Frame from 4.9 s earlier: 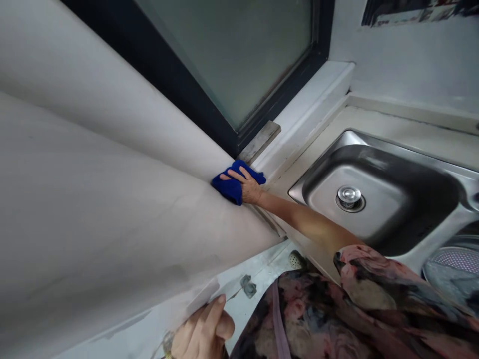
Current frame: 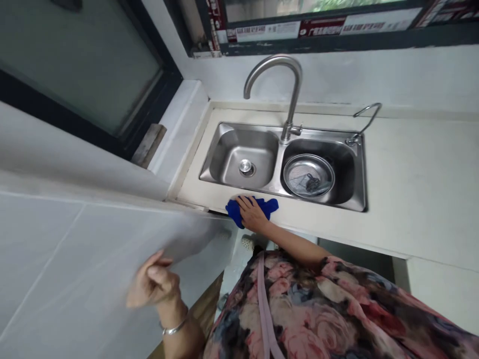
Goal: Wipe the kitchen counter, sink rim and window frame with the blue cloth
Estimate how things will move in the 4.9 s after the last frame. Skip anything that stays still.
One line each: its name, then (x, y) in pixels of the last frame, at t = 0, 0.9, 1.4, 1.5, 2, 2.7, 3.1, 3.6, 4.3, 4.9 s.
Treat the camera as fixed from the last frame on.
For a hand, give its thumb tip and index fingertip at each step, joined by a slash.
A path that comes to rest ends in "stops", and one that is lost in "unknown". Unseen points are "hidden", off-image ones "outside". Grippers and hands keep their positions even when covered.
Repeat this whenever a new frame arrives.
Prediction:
blue cloth: (250, 210) (365, 230) (365, 230) (365, 230) (367, 230) (360, 229) (358, 226) (366, 202) (368, 155) (369, 164)
left hand: (150, 261)/(160, 248) (259, 200)/(253, 189) (261, 196)/(254, 186) (264, 194)/(256, 185) (279, 181)/(270, 173) (284, 186)/(291, 184) (283, 183)/(287, 176) (282, 151)/(271, 145) stops
right hand: (241, 218)/(235, 206) (357, 232)/(359, 214) (359, 233)/(363, 213) (358, 233)/(363, 212) (358, 232)/(365, 212) (355, 223)/(370, 208) (357, 217)/(369, 204) (362, 195)/(376, 180) (363, 147)/(376, 136) (361, 157)/(377, 145)

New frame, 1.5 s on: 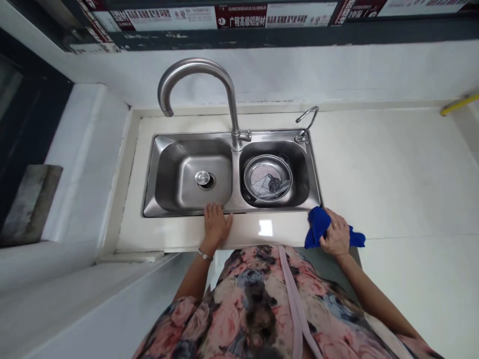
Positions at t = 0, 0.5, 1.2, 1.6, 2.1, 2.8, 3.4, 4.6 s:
blue cloth: (325, 228) (326, 228) (321, 228) (319, 225) (321, 200) (316, 153) (318, 162) (308, 154)
left hand: (229, 214)/(219, 204) (242, 195)/(232, 185) (246, 205)/(254, 199) (245, 199)/(248, 190) (238, 161)/(226, 155) (241, 160)/(228, 154) (240, 161)/(228, 153) (240, 165)/(230, 154)
right hand: (320, 231)/(321, 212) (320, 230)/(322, 210) (316, 223)/(326, 206) (316, 217)/(324, 202) (318, 194)/(326, 177) (311, 146)/(320, 134) (311, 156)/(321, 143) (293, 160)/(287, 158)

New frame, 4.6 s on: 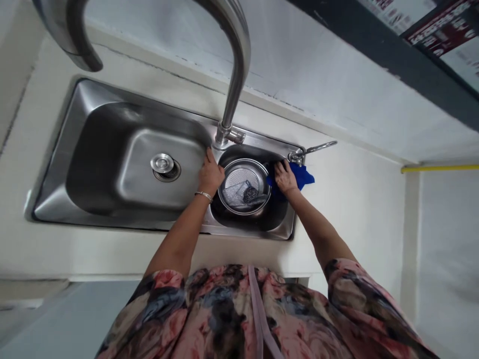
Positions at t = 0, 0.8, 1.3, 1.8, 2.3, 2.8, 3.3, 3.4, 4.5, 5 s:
blue cloth: (293, 176) (280, 216) (236, 222) (218, 201) (239, 219) (298, 240) (308, 210) (309, 203) (327, 148) (312, 150)
right hand: (277, 176)/(271, 171) (262, 221)/(264, 222) (226, 220)/(228, 222) (209, 200)/(211, 201) (234, 228)/(236, 222) (292, 252)/(294, 238) (302, 212)/(309, 197) (303, 205)/(311, 191) (319, 144)/(329, 137) (306, 152)/(304, 138)

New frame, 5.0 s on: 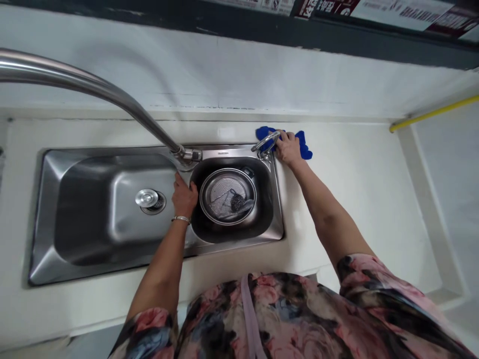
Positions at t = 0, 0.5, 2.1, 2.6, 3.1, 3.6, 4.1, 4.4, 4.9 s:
blue cloth: (283, 142) (287, 166) (308, 212) (308, 212) (308, 212) (304, 217) (295, 224) (289, 197) (291, 161)
right hand: (275, 147)/(269, 133) (278, 170)/(269, 162) unknown

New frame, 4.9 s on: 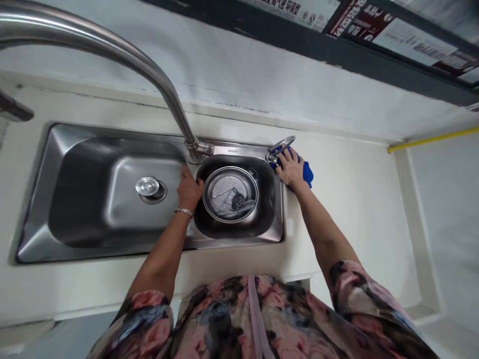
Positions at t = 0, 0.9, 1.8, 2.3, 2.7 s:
blue cloth: (296, 167) (289, 201) (319, 245) (291, 202) (282, 216)
right hand: (277, 166)/(277, 151) (273, 203)/(272, 189) (339, 238)/(334, 234) (289, 196)/(292, 183) (269, 222)/(265, 214)

